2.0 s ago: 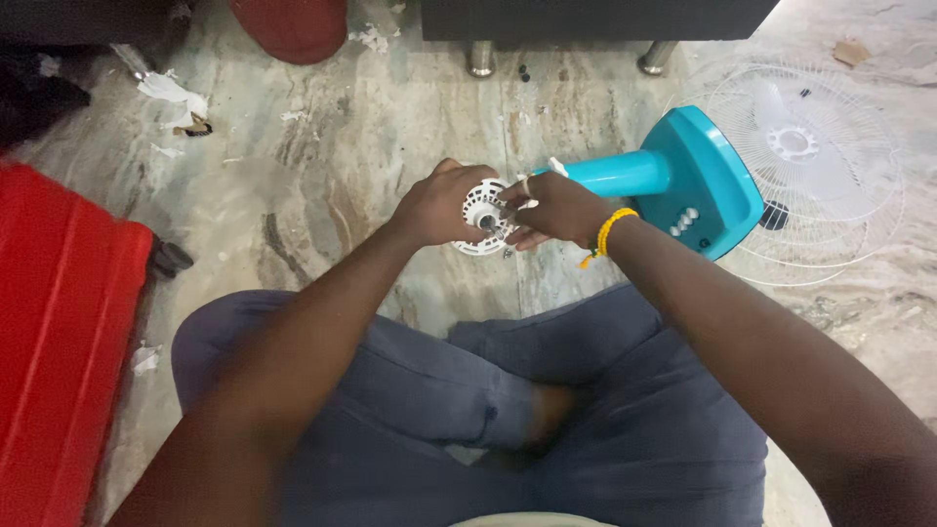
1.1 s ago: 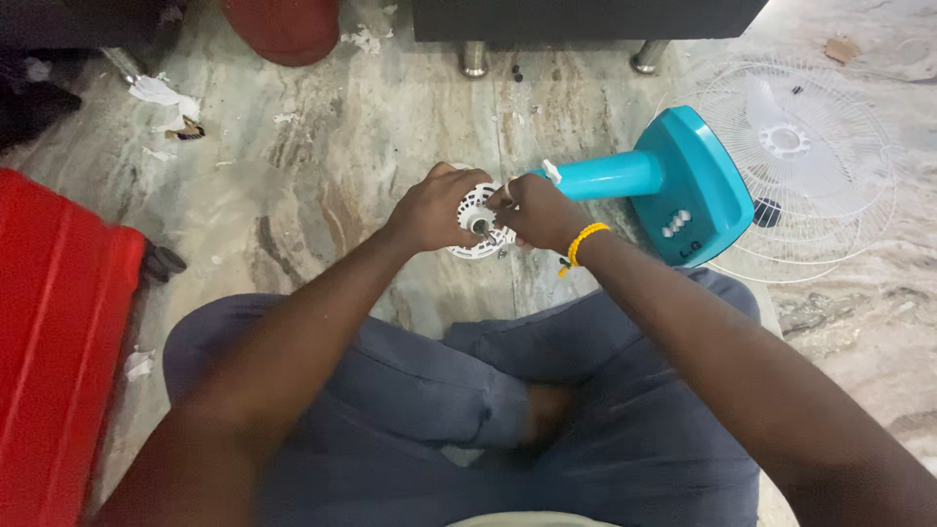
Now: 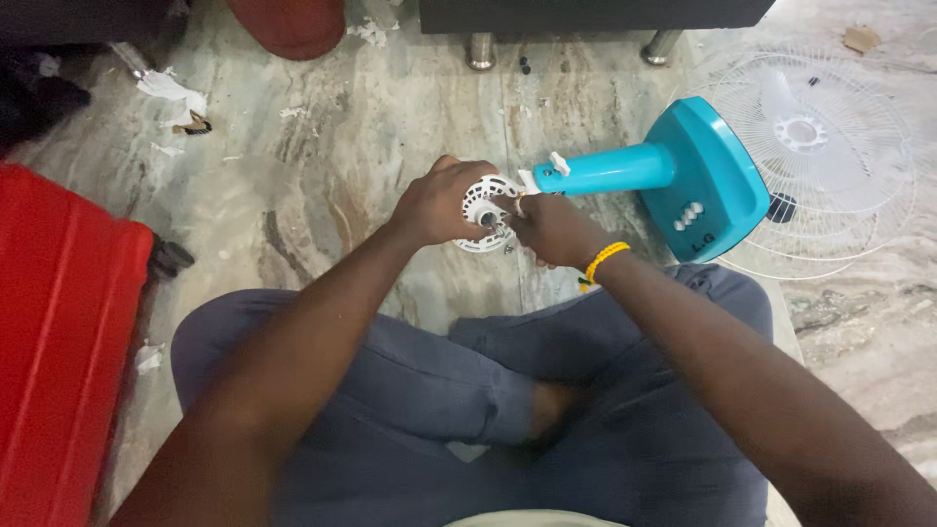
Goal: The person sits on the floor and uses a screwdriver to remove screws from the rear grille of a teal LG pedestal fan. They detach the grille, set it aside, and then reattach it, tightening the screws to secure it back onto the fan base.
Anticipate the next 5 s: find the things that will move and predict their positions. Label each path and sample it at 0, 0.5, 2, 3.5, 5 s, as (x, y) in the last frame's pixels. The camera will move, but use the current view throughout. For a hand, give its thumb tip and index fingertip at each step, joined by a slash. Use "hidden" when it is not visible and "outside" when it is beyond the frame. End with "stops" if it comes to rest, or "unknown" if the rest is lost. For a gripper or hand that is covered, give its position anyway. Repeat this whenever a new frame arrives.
right hand: (511, 219)/(513, 224) (507, 205)/(497, 219) (513, 219)/(508, 226) (504, 198)/(517, 204) (510, 219)/(507, 227)

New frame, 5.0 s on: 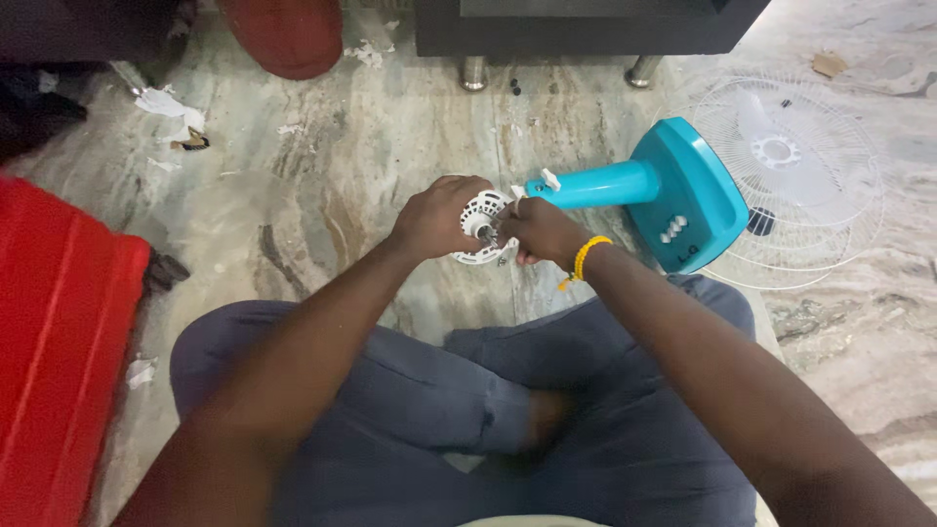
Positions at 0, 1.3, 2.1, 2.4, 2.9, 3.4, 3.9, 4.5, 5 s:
right hand: (503, 231)/(500, 239) (504, 224)/(511, 237) (510, 232)/(509, 225) (513, 231)/(508, 237) (498, 218)/(497, 227) (499, 219)/(511, 221) (506, 226)/(508, 223) (496, 219)/(493, 227) (503, 214)/(500, 210)

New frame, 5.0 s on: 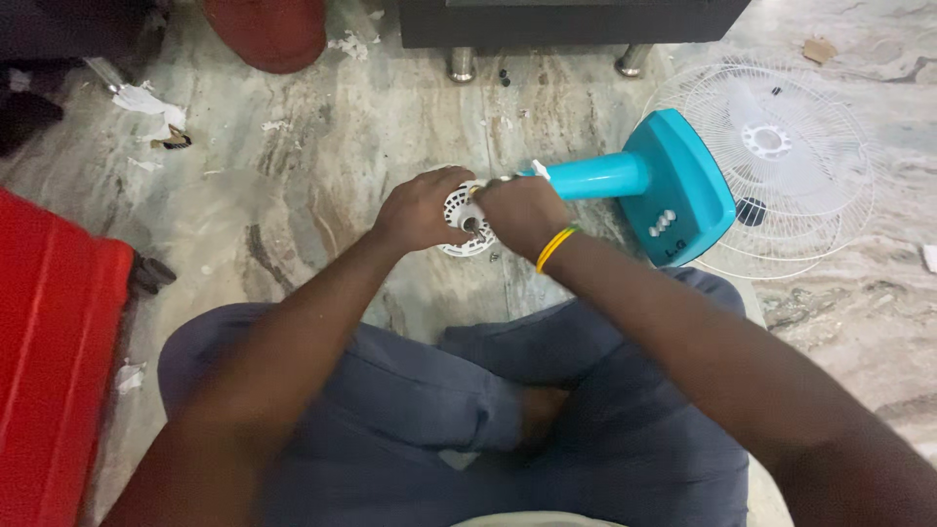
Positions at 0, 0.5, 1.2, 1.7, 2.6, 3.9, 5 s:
right hand: (494, 209)/(491, 206) (492, 218)/(498, 217) (497, 224)/(507, 218) (503, 223)/(506, 217) (491, 215)/(480, 211) (490, 217)/(503, 235) (493, 226)/(499, 227)

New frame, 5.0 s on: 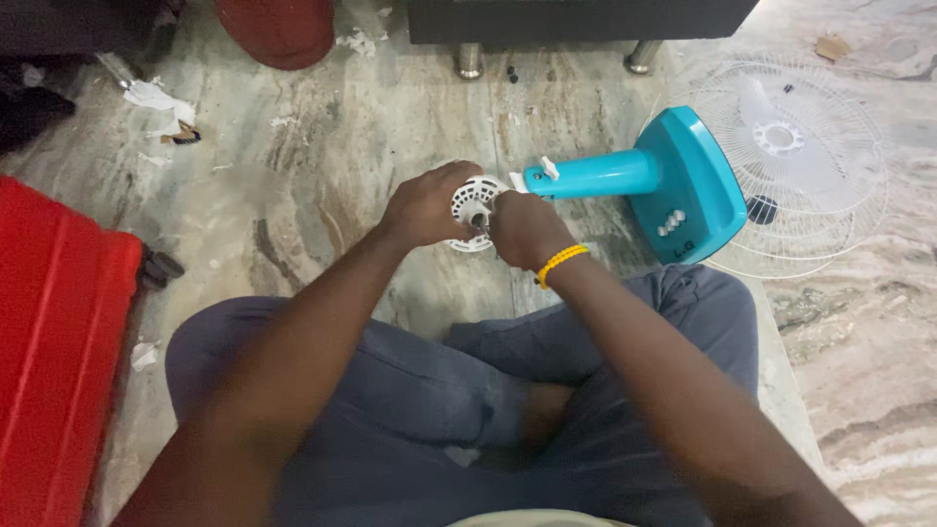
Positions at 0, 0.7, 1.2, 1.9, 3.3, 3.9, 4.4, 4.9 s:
left hand: (471, 236)/(476, 175) (471, 233)/(477, 176) (474, 233)/(479, 172) (475, 228)/(478, 169) (471, 216)/(461, 153) (469, 218)/(464, 153) stops
right hand: (497, 223)/(503, 224) (500, 212)/(503, 216) (510, 217)/(511, 213) (504, 216)/(507, 209) (481, 191)/(485, 185) (480, 189)/(486, 178) (489, 195)/(487, 180) (492, 186)/(494, 183)

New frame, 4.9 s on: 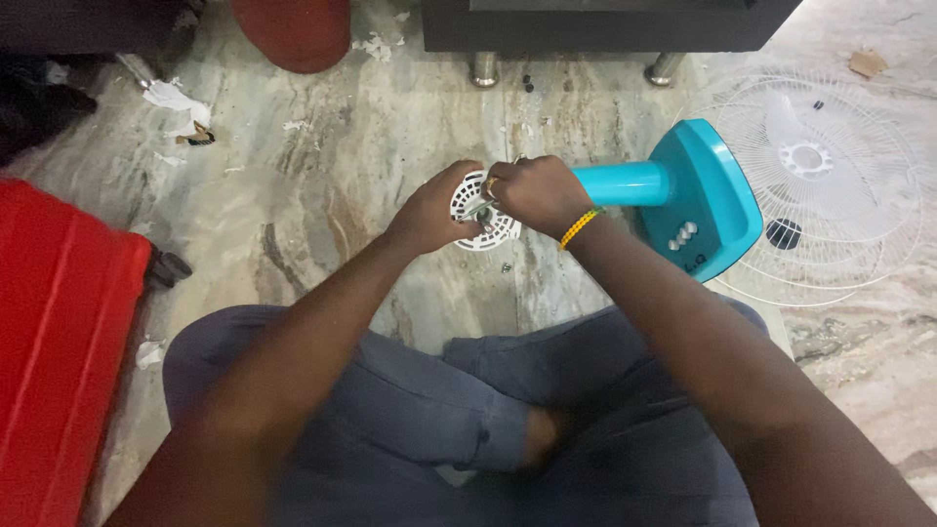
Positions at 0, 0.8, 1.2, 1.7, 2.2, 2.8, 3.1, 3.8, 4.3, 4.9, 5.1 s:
teal table fan with white motor: (597, 186) (604, 186) (602, 173) (599, 140) (601, 132) (594, 129) stops
green-handled screwdriver: (485, 206) (522, 184) (551, 171) (556, 177) (551, 167) (545, 191) (531, 235) stops
left hand: (477, 234)/(477, 168) (482, 230)/(481, 170) (481, 198)/(485, 168) (491, 147)/(477, 102) (491, 156)/(486, 122) (525, 209)/(523, 191) (520, 272)/(509, 245) (521, 265)/(513, 255) (518, 262)/(513, 256) (520, 258)/(522, 248) (519, 258)/(522, 251)
right hand: (499, 198)/(501, 195) (517, 199)/(514, 180) (538, 179)/(549, 176) (545, 184)/(536, 182) (534, 175)/(530, 174) (537, 212)/(538, 205) (530, 243)/(541, 241) (534, 246)/(532, 240) (534, 252)/(531, 240) (529, 254)/(531, 240) (526, 259)/(533, 241)

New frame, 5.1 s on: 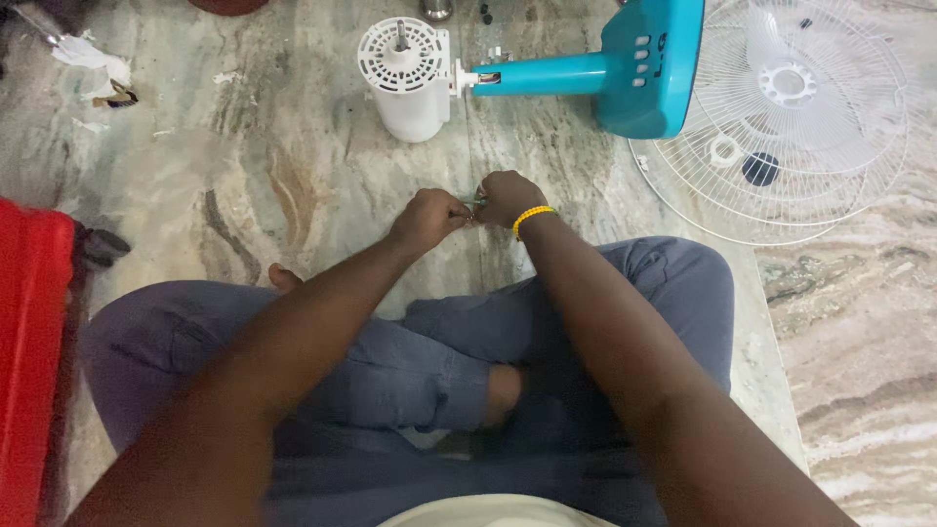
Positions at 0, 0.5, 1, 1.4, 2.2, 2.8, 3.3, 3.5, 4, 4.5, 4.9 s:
teal table fan with white motor: (539, 75) (539, 75) (539, 75) (546, 64) (477, 93) (466, 91) (474, 81) (474, 80) (501, 85) (488, 109) (489, 127)
green-handled screwdriver: (476, 202) (489, 186) (564, 87) (544, 69) (462, 104) (455, 119) (446, 122) (441, 116) (460, 97) (454, 64) (455, 78)
left hand: (465, 224)/(469, 216) (462, 216)/(456, 205) (466, 133)/(470, 141) (480, 57)/(477, 75) (404, 94)/(406, 92) (406, 101)/(384, 71) (405, 86)/(386, 44) (409, 79)/(392, 43) (451, 111)/(445, 87) (433, 111)/(429, 122) (432, 118)/(436, 116)
right hand: (476, 224)/(484, 204) (483, 204)/(487, 188) (549, 75)/(547, 89) (546, 90)/(541, 47) (471, 114)/(461, 78) (455, 133)/(438, 82) (440, 125)/(431, 70) (456, 120)/(427, 74) (463, 112)/(456, 72) (456, 113)/(453, 86) (461, 123)/(450, 104)

